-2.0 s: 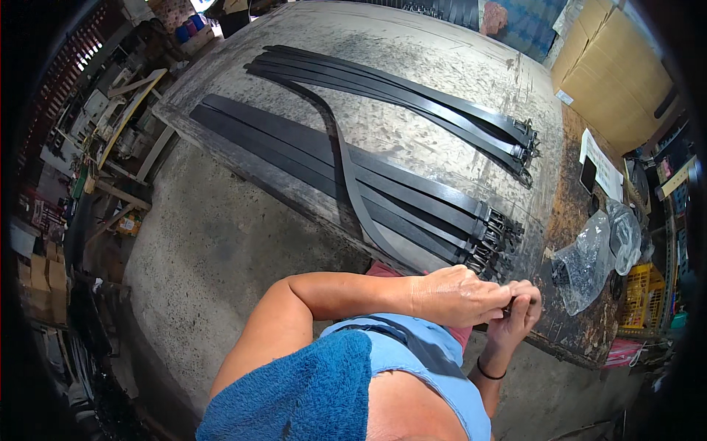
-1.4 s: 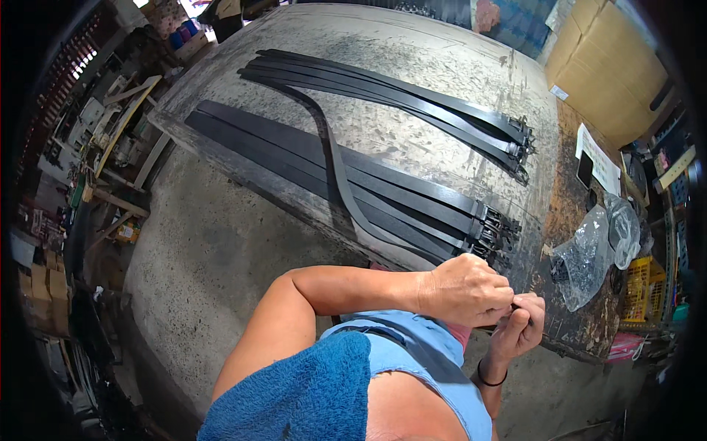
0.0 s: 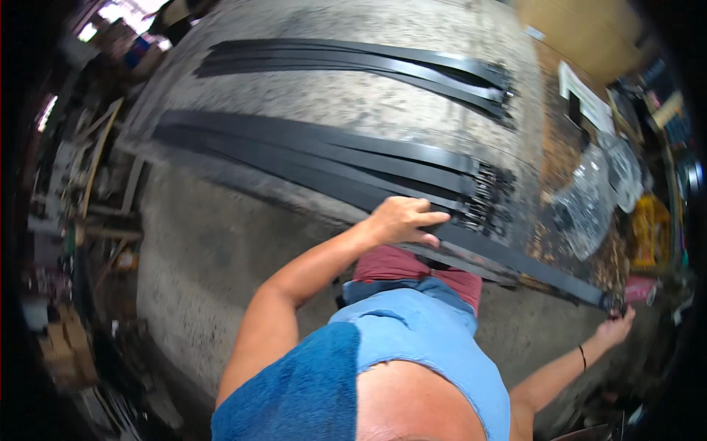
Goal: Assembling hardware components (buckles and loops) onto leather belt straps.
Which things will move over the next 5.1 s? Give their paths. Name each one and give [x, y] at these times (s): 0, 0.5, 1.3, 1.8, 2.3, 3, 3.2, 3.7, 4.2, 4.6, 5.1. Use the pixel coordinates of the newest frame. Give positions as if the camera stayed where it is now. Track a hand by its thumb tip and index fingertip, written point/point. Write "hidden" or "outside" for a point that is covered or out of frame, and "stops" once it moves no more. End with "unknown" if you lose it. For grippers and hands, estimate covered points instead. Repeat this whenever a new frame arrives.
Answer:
black leather belt with metal buckle: [447, 233] [370, 210] [344, 200] [324, 186] stops
black leather belt with metal buckle: hidden hidden hidden hidden hidden [367, 59] [367, 59] [372, 60] [403, 62] [376, 79] [370, 98]
black plastic hang tab: [621, 310] [529, 267] [481, 253] hidden hidden [492, 238] stops
black plastic hang tab: hidden hidden hidden hidden hidden [555, 235] [553, 232] [551, 233] [551, 227] [553, 226] [550, 214]
left hand: [432, 244]/[447, 217] [283, 198]/[288, 173] [392, 233]/[393, 215] [400, 224]/[401, 205] [409, 202]/[410, 183] [430, 143]/[427, 130] [468, 120]/[459, 112] [497, 98]/[488, 79] [510, 136]/[514, 103] [492, 146]/[506, 109] [459, 191]/[456, 172]
right hand: [625, 309]/[628, 305] [537, 256]/[540, 255] [455, 260]/[465, 246] [462, 249]/[472, 236] [547, 209]/[557, 218] [557, 246]/[557, 246] [556, 247]/[553, 250] [551, 251]/[551, 254] [552, 244]/[552, 246] [554, 243]/[553, 245] [559, 237]/[561, 232]

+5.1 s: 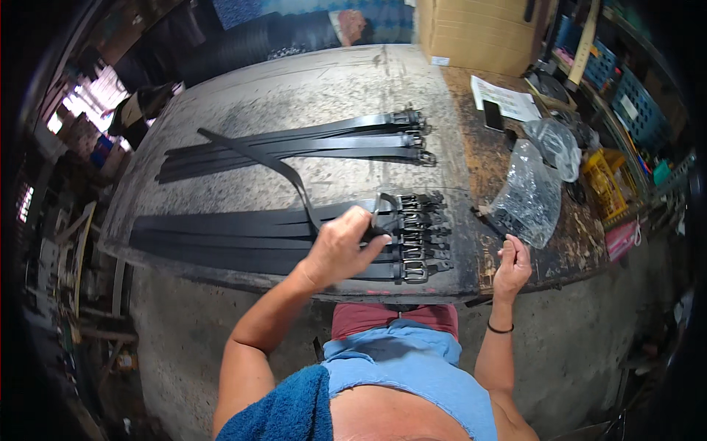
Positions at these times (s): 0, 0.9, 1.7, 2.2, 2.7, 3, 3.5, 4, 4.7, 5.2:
black leather belt with metal buckle: [296, 182] [313, 219] [320, 218] [315, 214] [340, 213] [342, 214] [360, 210] [366, 208] [376, 215] [295, 225]
black plastic hang tab: [490, 226] [408, 252] [422, 255] [428, 281] [433, 253] [433, 261] [463, 243] [470, 229] [473, 223] [515, 229]
left hand: [381, 239]/[373, 224] [394, 256]/[397, 255] [408, 264]/[407, 252] [423, 281]/[426, 263] [421, 275]/[415, 258] [421, 278]/[414, 271] [425, 266]/[416, 249] [422, 248]/[404, 245] [424, 244]/[407, 239] [423, 245]/[422, 214]
right hand: [506, 242]/[507, 237] [399, 275]/[413, 243] [425, 256]/[432, 257] [439, 277]/[433, 266] [432, 252]/[427, 261] [430, 260]/[426, 263] [474, 236]/[466, 236] [475, 226]/[468, 229] [482, 219]/[471, 226] [503, 237]/[495, 245]

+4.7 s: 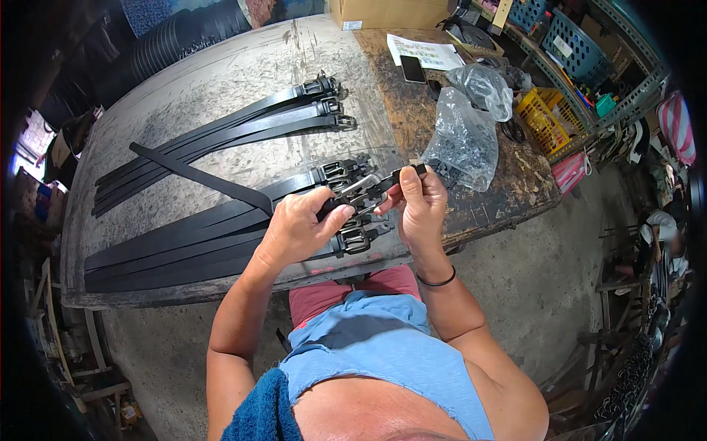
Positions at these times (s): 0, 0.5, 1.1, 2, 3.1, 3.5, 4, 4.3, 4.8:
black leather belt with metal buckle: [243, 193] [224, 207] [235, 253] [209, 249] [211, 262] stops
black leather belt with metal buckle: hidden hidden hidden [212, 140] [212, 140] [212, 140] [210, 140] [216, 143] [189, 167]
black plastic hang tab: [398, 176] [447, 174] [529, 182] [371, 225] hidden hidden hidden hidden hidden
left hand: [349, 210]/[332, 209] [351, 211]/[342, 179] [290, 252]/[274, 224] [171, 277]/[158, 256] [240, 203]/[233, 184] [307, 144]/[296, 132] [328, 137]/[316, 119] [300, 129]/[284, 121] [228, 196]/[233, 196]
right hand: [406, 171]/[398, 180] [435, 186]/[429, 195] [540, 172]/[533, 183] [363, 222]/[363, 232] [444, 183]/[458, 183] [461, 194]/[460, 196] [453, 198]/[459, 197] [454, 197]/[459, 197] [450, 194]/[456, 191]

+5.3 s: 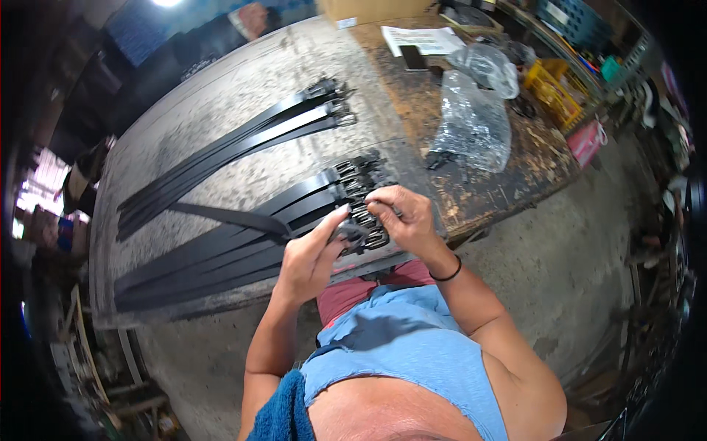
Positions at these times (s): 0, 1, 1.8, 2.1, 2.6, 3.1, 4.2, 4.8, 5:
black leather belt with metal buckle: [252, 220] [254, 218] [244, 214] [246, 221] [267, 215] [268, 217] [230, 215] [230, 215] [239, 217]
black plastic hang tab: [365, 205] [359, 212] [354, 222] [365, 205] [386, 202] [399, 185] hidden hidden hidden
left hand: [334, 242]/[339, 212] [343, 224]/[346, 210] [342, 219]/[349, 204] [356, 249]/[349, 248] [371, 223]/[367, 216] [373, 235]/[367, 211] [313, 192]/[317, 207] [288, 231]/[290, 235] [298, 236]/[302, 237]
right hand: [372, 203]/[374, 195] [358, 219]/[366, 207] [351, 237]/[364, 222] [356, 208]/[359, 221] [385, 202]/[383, 210] [400, 177]/[397, 188] [471, 169]/[468, 170] [523, 157]/[536, 152] [469, 182]/[475, 182]

